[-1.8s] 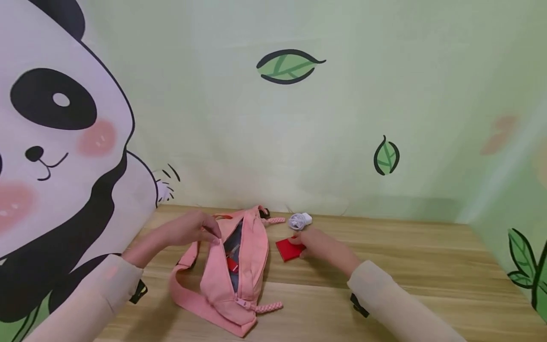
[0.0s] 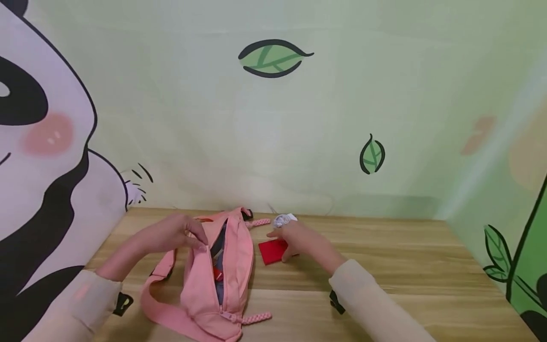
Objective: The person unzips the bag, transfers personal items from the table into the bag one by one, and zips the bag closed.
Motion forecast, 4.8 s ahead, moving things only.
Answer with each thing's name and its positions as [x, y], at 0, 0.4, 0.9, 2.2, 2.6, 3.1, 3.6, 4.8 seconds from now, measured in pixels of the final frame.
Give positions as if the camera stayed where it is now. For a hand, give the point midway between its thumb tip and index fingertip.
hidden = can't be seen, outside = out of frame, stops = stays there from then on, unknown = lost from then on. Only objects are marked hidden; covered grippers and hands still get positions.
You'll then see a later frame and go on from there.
red card holder: [276, 250] [275, 250] [280, 250] [249, 242] [244, 243] [222, 252] [221, 251] [212, 261]
right hand: [273, 244] [274, 247] [278, 246] [250, 239] [244, 243] [226, 246] [229, 245] [213, 238]

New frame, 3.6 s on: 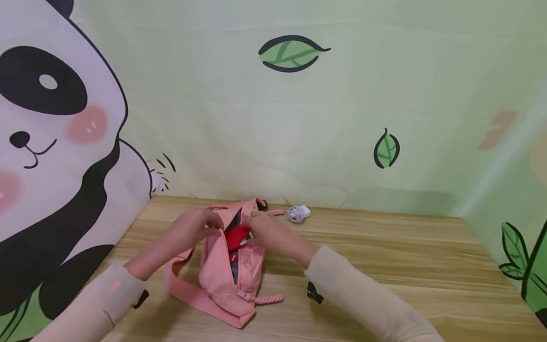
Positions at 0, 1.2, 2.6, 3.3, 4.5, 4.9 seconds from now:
red card holder: [238, 237] [230, 246] [226, 248] stops
right hand: [244, 233] [230, 225] [261, 208] [288, 207] stops

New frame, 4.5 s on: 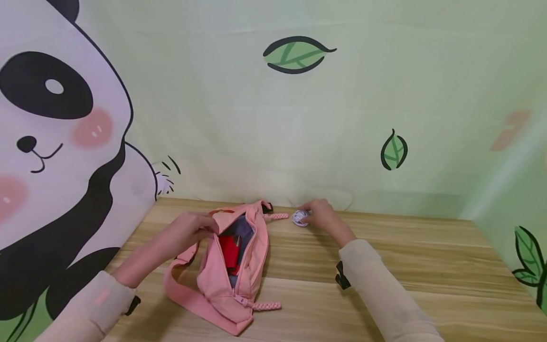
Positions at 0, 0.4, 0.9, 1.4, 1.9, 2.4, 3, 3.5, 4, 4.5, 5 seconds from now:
coiled white cable: [301, 218] [301, 217] [304, 214] [295, 213] [278, 216] [274, 218] [261, 220] [242, 232] [230, 238] [234, 236] [235, 234]
left hand: [218, 231] [218, 231] [220, 229] [221, 227] [221, 228] [221, 228] [222, 229] [221, 228] [221, 227] [229, 229] [239, 232]
right hand: [296, 212] [295, 212] [298, 209] [290, 207] [274, 210] [269, 212] [258, 213] [242, 223] [231, 229] [239, 226] [246, 236]

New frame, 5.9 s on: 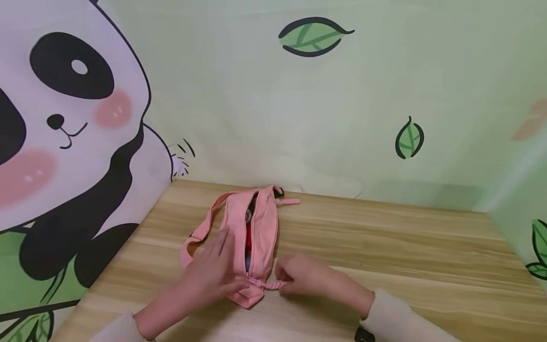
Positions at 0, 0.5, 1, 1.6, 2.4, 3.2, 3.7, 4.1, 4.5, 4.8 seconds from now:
pink waist bag: [248, 239] [248, 239] [248, 241] [249, 241] [249, 240] [250, 246] [247, 247] [247, 256] stops
left hand: [241, 249] [245, 251] [245, 249] [247, 230] [250, 202] [254, 214] [262, 208] [262, 213] [264, 213] [264, 209]
right hand: [276, 274] [265, 252] [262, 203] [262, 197] [263, 179] [282, 185] [286, 190] [289, 199] [280, 207] [283, 208]

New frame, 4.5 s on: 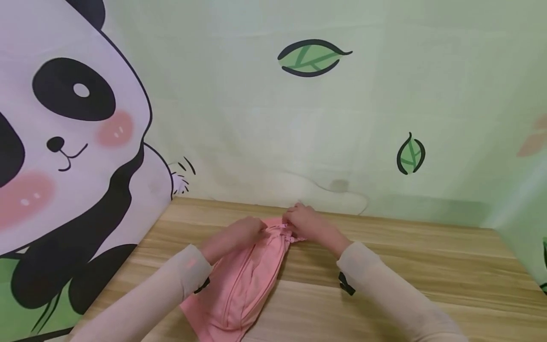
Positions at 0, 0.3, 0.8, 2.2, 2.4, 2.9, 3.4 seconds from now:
pink waist bag: [248, 276] [245, 276] [244, 274] [274, 271] [275, 272] [278, 270] hidden
left hand: [265, 229] [264, 225] [252, 238] [278, 253] [277, 247] [258, 247] unknown
right hand: [281, 223] [284, 224] [272, 239] [287, 274] [282, 287] [279, 287] unknown

